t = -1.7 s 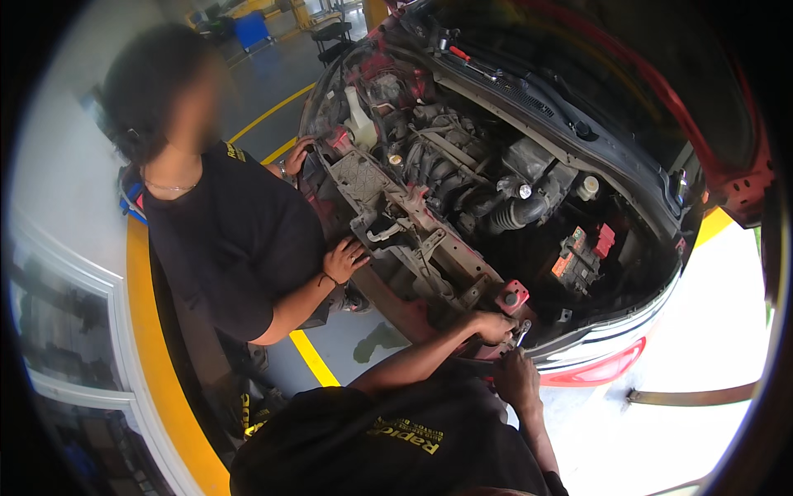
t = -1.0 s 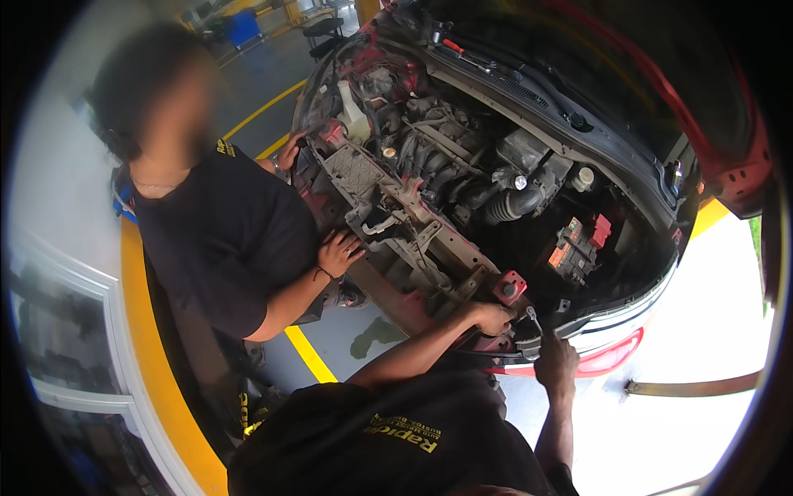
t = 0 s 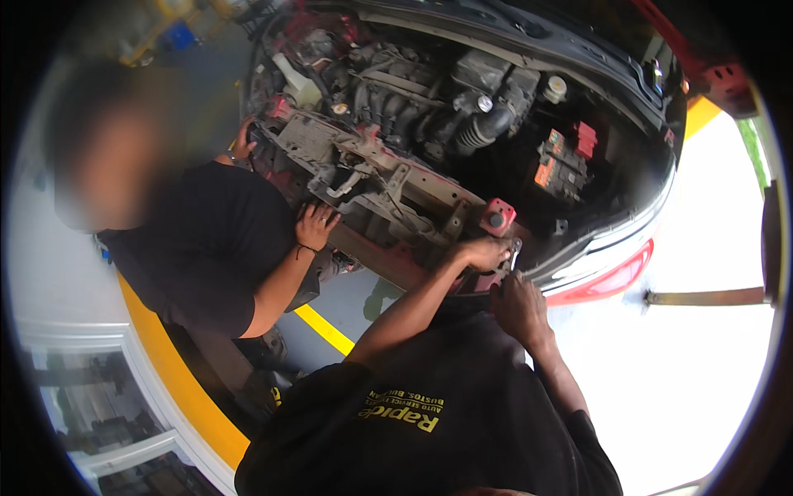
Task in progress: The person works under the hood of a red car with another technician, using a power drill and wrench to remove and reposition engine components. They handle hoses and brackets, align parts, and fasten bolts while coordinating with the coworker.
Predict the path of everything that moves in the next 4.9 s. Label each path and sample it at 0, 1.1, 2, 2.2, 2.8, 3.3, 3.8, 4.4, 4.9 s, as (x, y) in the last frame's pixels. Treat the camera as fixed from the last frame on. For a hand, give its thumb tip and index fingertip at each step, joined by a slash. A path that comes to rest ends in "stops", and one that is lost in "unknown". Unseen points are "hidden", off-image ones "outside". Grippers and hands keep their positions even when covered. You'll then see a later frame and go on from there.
ratchet wrench with socket extension: (513, 258) (532, 249) (516, 258) (538, 252) (508, 261) (528, 248) (534, 239) (512, 238) (507, 275)
left hand: (511, 254)/(510, 246) (501, 261)/(496, 254) (508, 262)/(502, 258) (507, 261)/(502, 258) (500, 263)/(494, 257) (498, 258)/(490, 254) (488, 257)/(484, 256) (494, 261)/(490, 260) (494, 261)/(497, 261)
right hand: (497, 288)/(510, 287) (546, 277)/(550, 273) (517, 291)/(526, 282) (552, 264)/(550, 256) (522, 286)/(525, 277) (541, 276)/(539, 269) (542, 260)/(544, 250) (507, 248)/(512, 238) (509, 264)/(508, 257)

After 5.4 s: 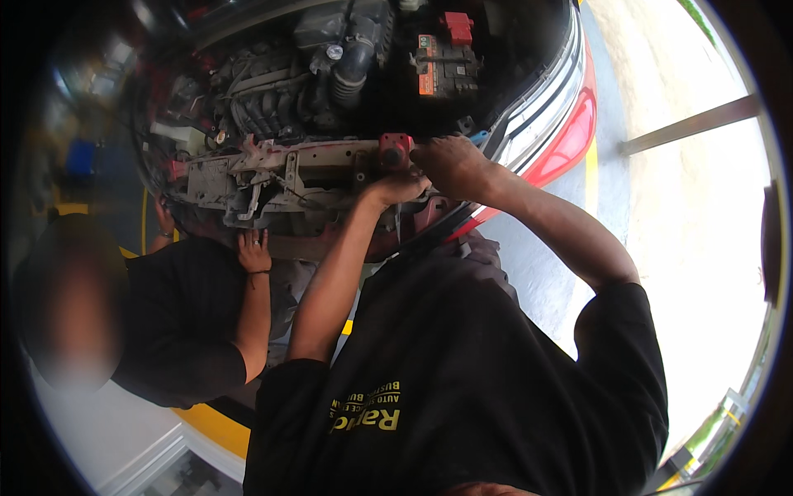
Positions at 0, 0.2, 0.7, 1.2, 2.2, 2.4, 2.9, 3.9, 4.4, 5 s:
ratchet wrench with socket extension: (472, 140) (465, 147) (441, 171) (459, 191) (586, 100) (594, 74) (515, 12) outside outside outside
left hand: (424, 180)/(431, 183) (421, 186)/(427, 186) (421, 187)/(424, 174) (390, 169)/(390, 154) outside outside outside (343, 249)/(337, 242) (358, 271)/(353, 263) (346, 232)/(341, 225)
right hand: (431, 173)/(423, 164) (439, 179)/(429, 170) (443, 187)/(439, 171) (448, 204)/(444, 177) (595, 123)/(589, 117) (603, 97)/(601, 92) (536, 56)/(520, 31) outside outside outside

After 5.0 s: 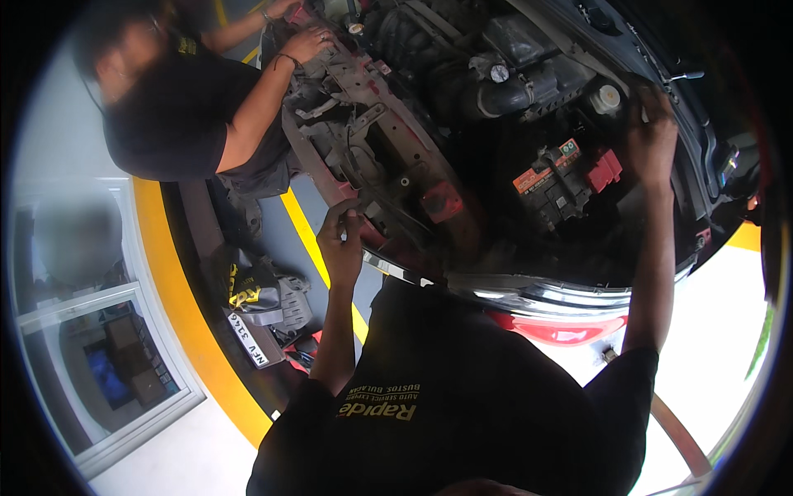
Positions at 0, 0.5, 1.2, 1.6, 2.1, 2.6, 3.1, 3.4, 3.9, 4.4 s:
left hand: (352, 209)/(355, 201) (411, 193)/(402, 183) (415, 203)/(405, 189) (414, 202)/(408, 184) (413, 199)/(403, 180) (403, 201)/(399, 188) (417, 186)/(412, 180) (412, 193)/(404, 189) (339, 105)/(324, 97) (352, 108)/(332, 110)
right hand: (636, 98)/(630, 80) (423, 224)/(433, 183) (432, 218)/(447, 186) (435, 214)/(452, 193) (436, 212)/(446, 193) (432, 211)/(449, 188) (433, 211)/(452, 188) (435, 211)/(454, 186) (435, 214)/(455, 188) (434, 215)/(452, 192)

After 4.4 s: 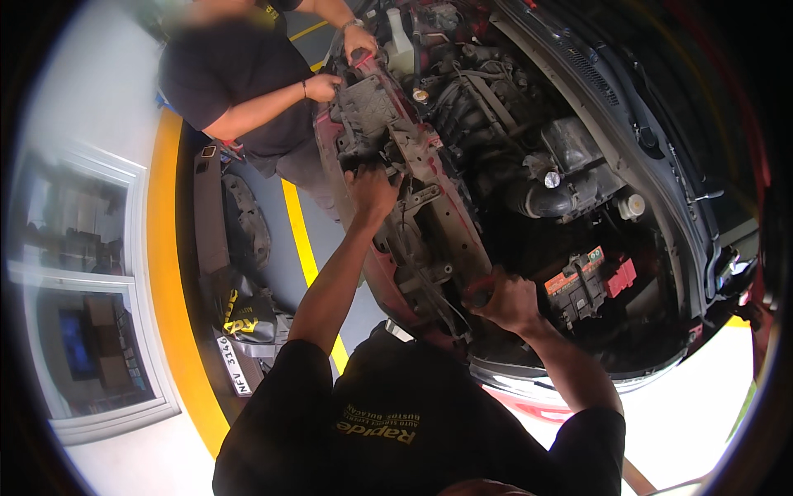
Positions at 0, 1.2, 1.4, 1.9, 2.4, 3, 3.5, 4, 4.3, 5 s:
left hand: (402, 177)/(381, 173) (402, 176)/(386, 173) (400, 174)/(386, 166) (398, 196)/(368, 186) (406, 200)/(371, 188) (361, 211)/(360, 207) (391, 171)/(390, 168) (405, 188)/(405, 186) (401, 194)/(415, 166) (409, 196)/(407, 185)
right hand: (469, 303)/(489, 285) (471, 306)/(491, 284) (473, 307)/(494, 283) (473, 300)/(498, 277) (477, 297)/(491, 276) (473, 292)/(502, 276) (482, 279)/(501, 273) (509, 274)/(502, 281) (508, 274)/(503, 280) (467, 270)/(471, 267)

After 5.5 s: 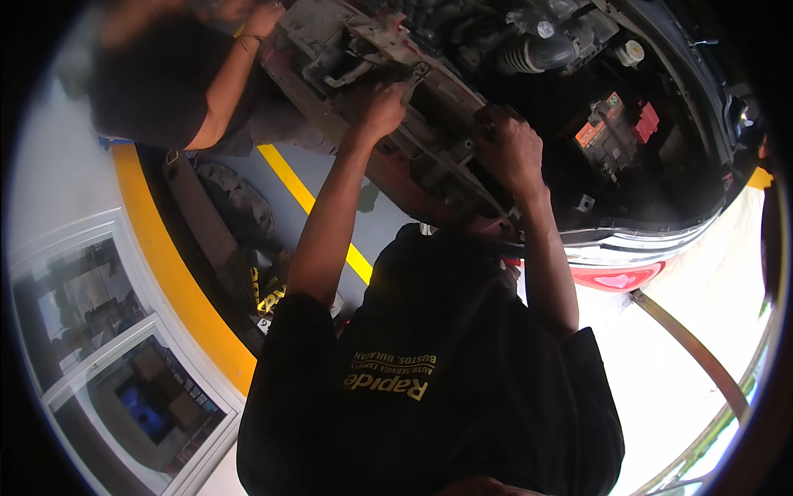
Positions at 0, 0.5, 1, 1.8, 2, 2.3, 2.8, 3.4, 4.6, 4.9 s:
thin black hood release cable: (451, 166) (451, 166) (451, 166) (451, 166) (451, 166) (460, 161) (475, 153) (475, 150) (464, 164) (457, 165)
left hand: (400, 97)/(413, 82) (420, 88)/(419, 70) (421, 87)/(416, 74) (418, 95)/(412, 72) (412, 97)/(408, 64) (427, 98)/(425, 63) (483, 151)/(475, 112) (485, 150)/(489, 110) (472, 161)/(481, 120) (471, 163)/(484, 125)
right hand: (482, 128)/(487, 116) (491, 116)/(489, 109) (521, 123)/(521, 139) (523, 124)/(516, 139) (514, 122)/(512, 131) (508, 121)/(514, 122) (525, 125)/(515, 140) (529, 123)/(522, 141) (537, 134)/(527, 159) (536, 137)/(529, 159)

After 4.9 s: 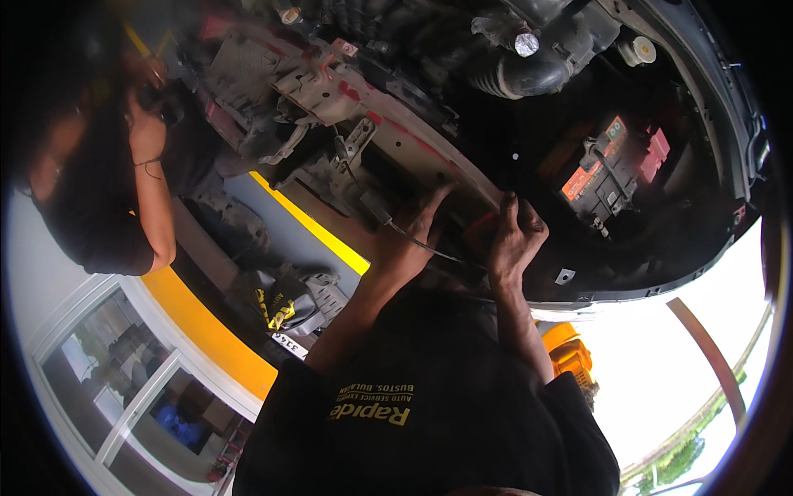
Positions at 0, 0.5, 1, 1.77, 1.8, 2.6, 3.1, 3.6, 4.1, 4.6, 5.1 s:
dusty red metal radiator support panel: (370, 123) (371, 118) (368, 116) (366, 122) (366, 123) (367, 119) (367, 120) (364, 120) (342, 120) (371, 115) (348, 116)
thin black hood release cable: (419, 243) (412, 247) (396, 251) (398, 251) (400, 249) (410, 234) (408, 243) (391, 248) (355, 261) hidden hidden
left hand: (440, 223)/(450, 181) (438, 232)/(428, 186) (436, 227)/(417, 195) (436, 233)/(421, 215) (436, 231)/(421, 214) (438, 218)/(423, 195) (437, 224)/(427, 199) (432, 232)/(418, 205) (397, 242)/(388, 209) (391, 266)/(402, 232) (427, 130)/(410, 124)
right hand: (514, 190)/(505, 218) (509, 192)/(498, 223) (494, 198)/(487, 223) (501, 193)/(488, 208) (500, 194)/(489, 207) (506, 174)/(490, 201) (493, 186)/(490, 214) (493, 190)/(496, 219) (469, 208)/(476, 207) (464, 228)/(472, 223) (481, 216)/(482, 231)

